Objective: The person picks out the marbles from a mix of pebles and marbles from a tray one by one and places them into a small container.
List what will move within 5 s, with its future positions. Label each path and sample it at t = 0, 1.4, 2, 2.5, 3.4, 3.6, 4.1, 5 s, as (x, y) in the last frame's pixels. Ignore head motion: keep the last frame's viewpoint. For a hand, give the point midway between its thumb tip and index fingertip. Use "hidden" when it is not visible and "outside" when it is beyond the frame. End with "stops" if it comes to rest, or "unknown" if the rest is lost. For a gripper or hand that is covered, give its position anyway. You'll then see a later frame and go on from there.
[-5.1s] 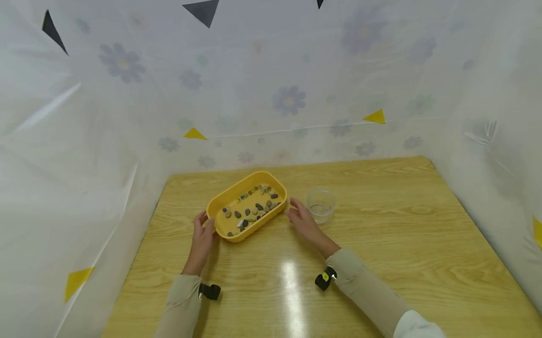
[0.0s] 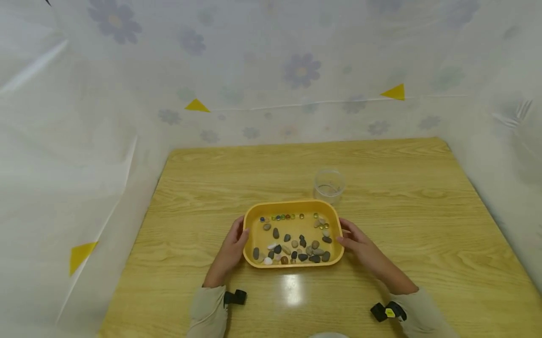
yellowish glass marble: (316, 215) (316, 215) (316, 215) hidden hidden hidden (325, 193) (328, 185)
right hand: (339, 227) (327, 222) (321, 228) (316, 220) (314, 217) (318, 217) (326, 196) (330, 188)

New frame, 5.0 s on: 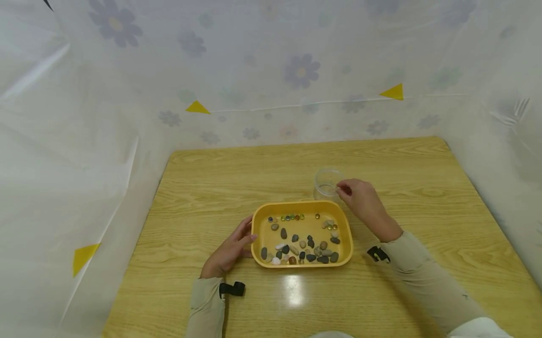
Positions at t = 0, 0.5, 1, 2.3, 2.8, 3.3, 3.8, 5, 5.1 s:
greenish glass marble: (330, 227) (330, 227) (330, 227) hidden hidden hidden hidden (329, 208) (330, 205)
right hand: (339, 189) (338, 189) (338, 189) (333, 227) (331, 236) (329, 235) (328, 233) (330, 214) (331, 211)

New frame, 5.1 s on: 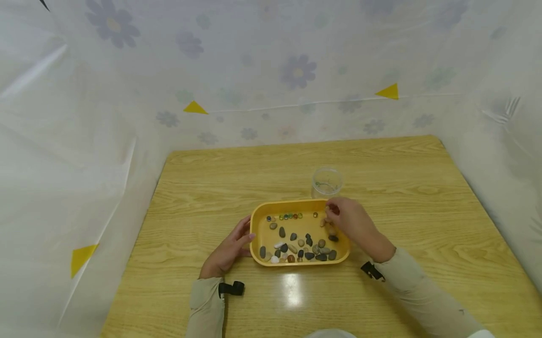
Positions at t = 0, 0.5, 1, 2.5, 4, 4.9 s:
greenish glass marble: (328, 204) (333, 193) (333, 188) (333, 186) hidden hidden
right hand: (328, 209) (334, 196) (335, 190) (334, 187) (328, 232) (327, 233)

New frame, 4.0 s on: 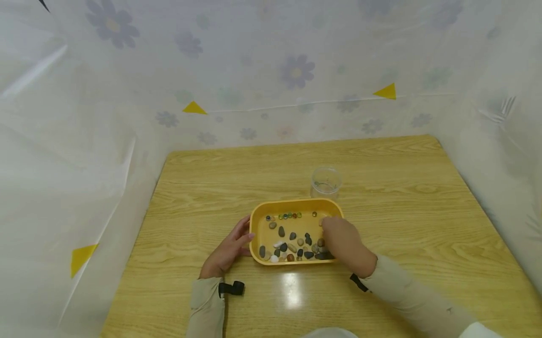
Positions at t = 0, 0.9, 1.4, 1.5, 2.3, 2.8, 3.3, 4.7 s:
yellowish glass marble: hidden hidden hidden hidden hidden hidden (322, 215) (322, 177)
right hand: (327, 231) (326, 232) (326, 228) (327, 226) (325, 224) (327, 226) (321, 220) (323, 179)

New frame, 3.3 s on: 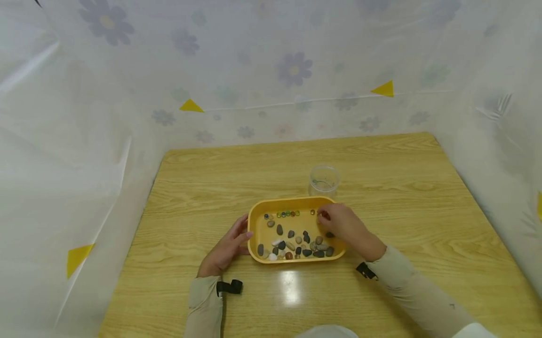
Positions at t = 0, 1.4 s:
yellowish glass marble: (320, 213) (320, 175)
right hand: (319, 218) (321, 177)

